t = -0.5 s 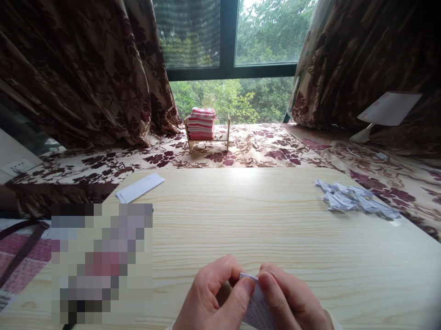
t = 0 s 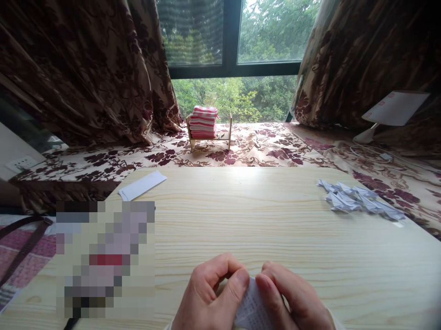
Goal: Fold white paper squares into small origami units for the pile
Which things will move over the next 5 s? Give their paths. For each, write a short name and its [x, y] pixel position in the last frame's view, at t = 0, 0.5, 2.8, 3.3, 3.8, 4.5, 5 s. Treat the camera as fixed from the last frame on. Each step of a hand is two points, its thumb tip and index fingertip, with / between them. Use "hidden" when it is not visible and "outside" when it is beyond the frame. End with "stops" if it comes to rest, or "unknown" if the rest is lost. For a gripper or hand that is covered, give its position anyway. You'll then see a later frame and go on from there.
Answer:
creased white paper with printed text: [252, 304] [262, 288] [256, 260] [253, 259] [261, 274] [270, 294] [265, 284]
left hand: [248, 269]/[244, 299] [256, 279]/[257, 295] [243, 264]/[245, 287] [237, 261]/[238, 287] [245, 271]/[246, 298] [260, 285]/[259, 316] [263, 298]/[270, 299]

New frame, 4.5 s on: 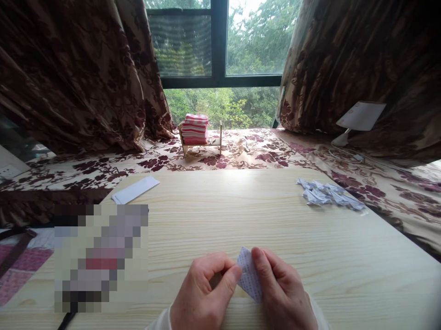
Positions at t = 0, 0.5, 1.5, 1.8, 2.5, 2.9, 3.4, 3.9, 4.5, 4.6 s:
creased white paper with printed text: [249, 273] [245, 266] [246, 264] [239, 269] [245, 271] [233, 248] [233, 254] [232, 262] [236, 287] [236, 288]
left hand: [240, 266]/[240, 292] [242, 275]/[248, 277] [230, 265]/[244, 251] [226, 255]/[235, 255] [241, 262]/[243, 260] [230, 234]/[226, 257] [229, 235]/[226, 254] [230, 237]/[231, 255] [226, 257]/[229, 274] [224, 260]/[232, 263]
right hand: [255, 252]/[254, 279] [247, 277]/[241, 253] [253, 259]/[250, 265] [245, 272]/[241, 249] [243, 275]/[237, 290] [252, 280]/[249, 262] [234, 303]/[229, 303] [243, 281]/[236, 280] [258, 318]/[240, 310] [252, 320]/[242, 317]

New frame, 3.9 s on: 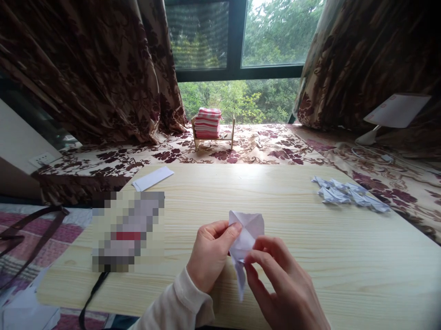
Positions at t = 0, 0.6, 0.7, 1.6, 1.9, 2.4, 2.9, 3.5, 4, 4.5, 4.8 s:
creased white paper with printed text: [244, 246] [246, 269] [246, 270] [241, 273] [239, 274] [237, 276] [236, 280] [235, 284] [236, 279] [231, 279] [232, 284]
left hand: [243, 223]/[242, 240] [237, 242]/[240, 257] [235, 244]/[243, 248] [233, 244]/[233, 255] [227, 250]/[229, 255] [226, 250]/[232, 257] [227, 250]/[236, 259] [227, 258]/[236, 263] [222, 254]/[234, 256] [220, 247]/[224, 265] [220, 254]/[230, 262]
right hand: [253, 264]/[247, 262] [266, 298]/[249, 290] [260, 299]/[251, 296] [252, 259]/[252, 259] [253, 259]/[253, 264] [250, 263]/[244, 262] [248, 265]/[243, 263] [242, 270]/[239, 262] [248, 265]/[244, 264] [243, 265]/[234, 264] [241, 266]/[230, 263]

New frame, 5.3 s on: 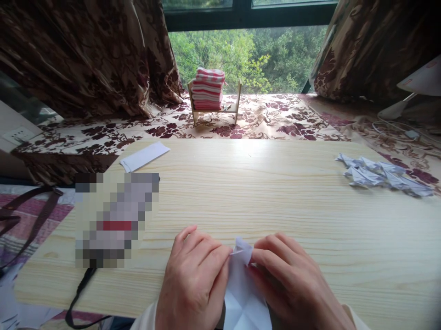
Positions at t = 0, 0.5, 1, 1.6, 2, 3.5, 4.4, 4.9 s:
creased white paper with printed text: [243, 287] [240, 280] [236, 281] [235, 280] [235, 279] [245, 289] [248, 290] [252, 287]
left hand: [224, 255]/[239, 259] [221, 247]/[230, 259] [217, 265]/[233, 263] [215, 266]/[229, 260] [215, 270]/[228, 257] [229, 298]/[240, 273] [231, 296]/[245, 271] [235, 295]/[246, 268]
right hand: [256, 262]/[247, 266] [254, 261]/[238, 257] [252, 261]/[234, 252] [253, 268]/[236, 252] [254, 268]/[236, 252] [253, 270]/[242, 269] [263, 278]/[244, 268] [268, 279]/[250, 269]

